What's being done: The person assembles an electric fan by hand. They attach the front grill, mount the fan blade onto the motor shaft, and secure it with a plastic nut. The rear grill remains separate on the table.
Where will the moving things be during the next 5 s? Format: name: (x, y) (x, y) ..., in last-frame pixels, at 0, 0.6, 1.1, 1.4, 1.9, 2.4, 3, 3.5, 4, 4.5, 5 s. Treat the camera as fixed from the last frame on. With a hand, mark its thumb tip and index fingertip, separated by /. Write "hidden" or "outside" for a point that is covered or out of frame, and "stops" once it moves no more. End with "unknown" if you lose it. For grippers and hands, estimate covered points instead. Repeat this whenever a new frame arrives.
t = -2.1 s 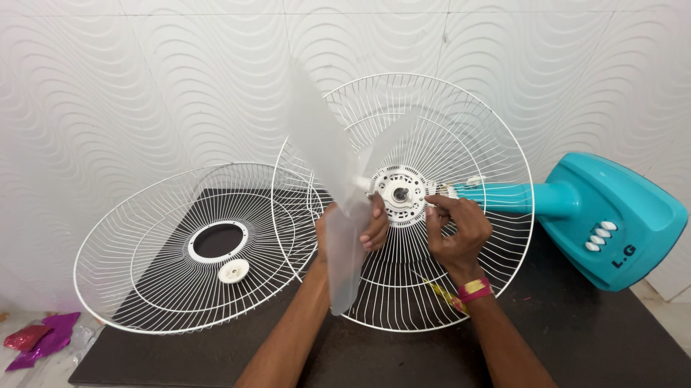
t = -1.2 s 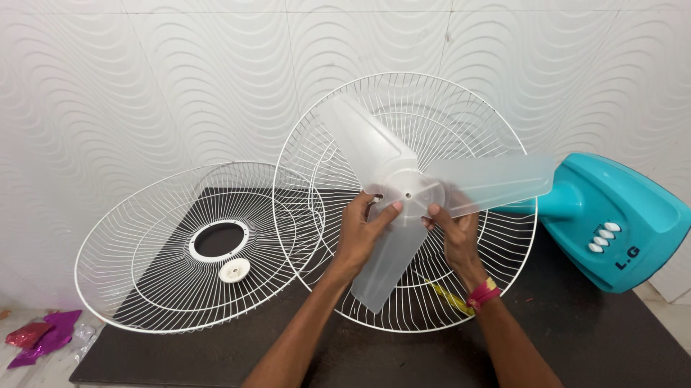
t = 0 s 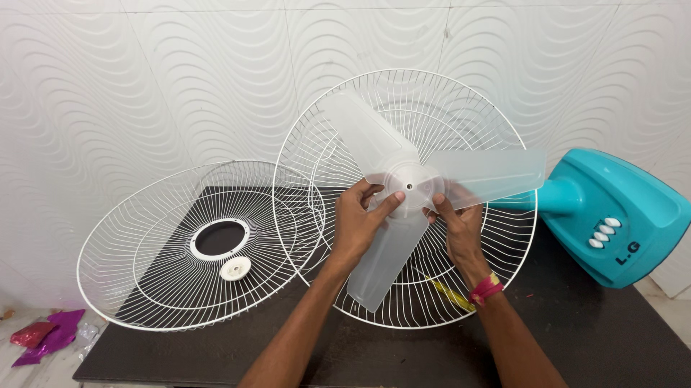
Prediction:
left hand: (400, 195)/(392, 185) (398, 199)/(374, 185) (402, 195)/(369, 168) (403, 198)/(363, 154) (412, 243)/(404, 186) (405, 241)/(408, 207) (392, 244)/(396, 209) (396, 249)/(397, 212) (394, 248)/(394, 213) (409, 248)/(386, 205) (421, 267)/(389, 211)
right hand: (435, 197)/(429, 194) (541, 192)/(536, 183) (494, 193)/(529, 181) (419, 208)/(424, 179) (411, 214)/(425, 183) (410, 213)/(420, 182) (402, 221)/(421, 186) (405, 220)/(416, 180) (405, 222)/(418, 191) (410, 210)/(415, 197) (401, 190)/(405, 186)

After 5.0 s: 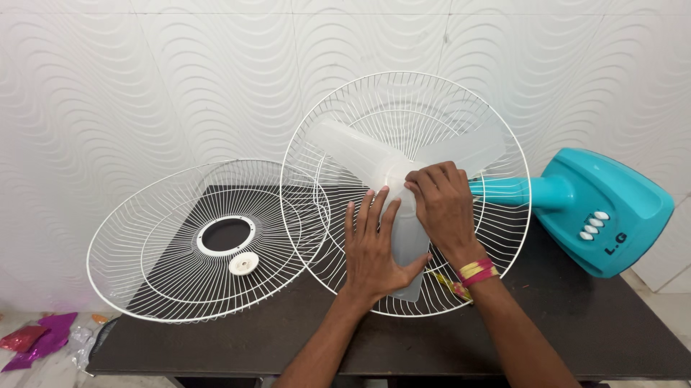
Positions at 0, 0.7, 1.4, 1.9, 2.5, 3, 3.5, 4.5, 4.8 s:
left hand: (426, 256)/(396, 203) (398, 243)/(397, 228) (403, 228)/(348, 179) (430, 277)/(437, 245) (418, 253)/(386, 248) (438, 299)/(429, 252) (393, 234)/(381, 245) (438, 298)/(440, 252) (428, 268)/(414, 244)

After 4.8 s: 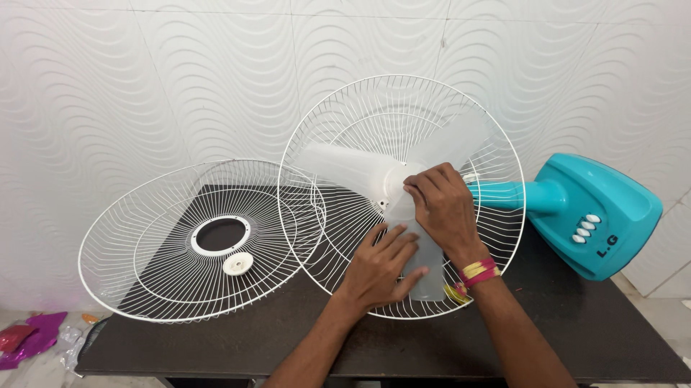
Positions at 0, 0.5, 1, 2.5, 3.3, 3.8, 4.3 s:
left hand: (425, 270)/(411, 246) (381, 225)/(365, 209) (385, 227)/(366, 211) (415, 262)/(401, 220) (371, 223)/(364, 223) (391, 235)/(370, 221) (391, 235)/(380, 219)

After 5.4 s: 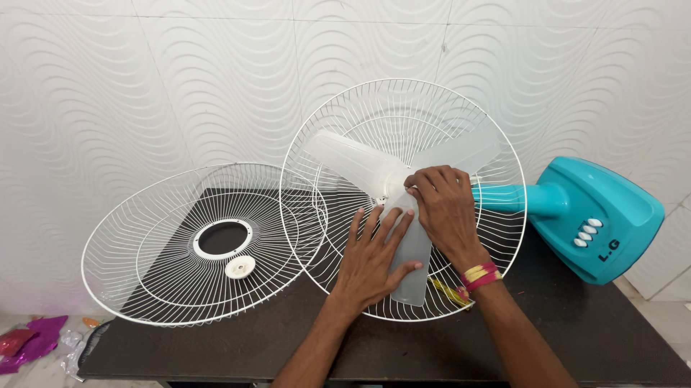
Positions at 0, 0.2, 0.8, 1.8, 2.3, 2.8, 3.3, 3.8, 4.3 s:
white plastic blade nut: (240, 266) (240, 266) (240, 266) (282, 230) (309, 208) (396, 192) (408, 196) (408, 201) (415, 178)
left hand: (423, 265)/(408, 211) (419, 257)/(409, 212) (413, 249)/(406, 210) (253, 263)/(246, 258) (322, 210)/(313, 204) (402, 199)/(389, 194) (410, 208)/(398, 197) (406, 208)/(398, 195) (413, 223)/(394, 188)
right hand: (410, 190)/(411, 186) (410, 189)/(411, 185) (412, 196)/(412, 185) (411, 195)/(410, 185) (410, 193)/(411, 186) (411, 198)/(414, 183) (431, 204)/(415, 183) (402, 217)/(406, 191) (412, 197)/(421, 173)

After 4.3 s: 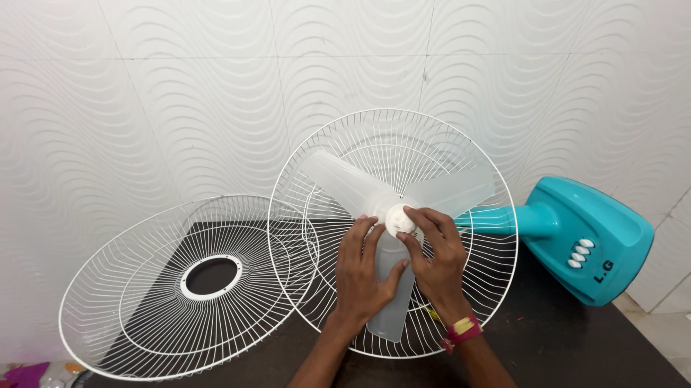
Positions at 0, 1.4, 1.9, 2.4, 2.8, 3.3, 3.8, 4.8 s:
left hand: (404, 261)/(381, 226) (402, 263)/(393, 222) (402, 262)/(395, 224) (403, 266)/(397, 222) (405, 264)/(397, 222) (404, 263)/(397, 223) (405, 263)/(395, 222) (422, 284)/(378, 220)
right hand: (400, 235)/(408, 210) (397, 232)/(408, 193) (403, 228)/(414, 195) (390, 238)/(415, 200) (396, 228)/(408, 197) (391, 235)/(405, 208) (397, 229)/(391, 208) (397, 229)/(393, 204)

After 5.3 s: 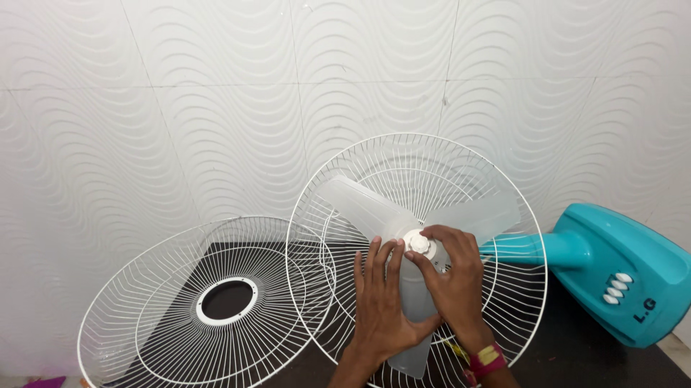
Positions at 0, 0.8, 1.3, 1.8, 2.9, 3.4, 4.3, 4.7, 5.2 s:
left hand: (446, 315)/(399, 243) (399, 299)/(371, 232) (380, 276)/(363, 252) (412, 286)/(381, 266) (424, 287)/(387, 239) stops
right hand: (408, 254)/(424, 235) (423, 252)/(414, 228) (424, 250)/(417, 226) (411, 250)/(416, 225) (409, 253)/(413, 230) (413, 260)/(411, 227) (402, 257)/(427, 235) (406, 254)/(425, 233) (419, 253)/(411, 224)

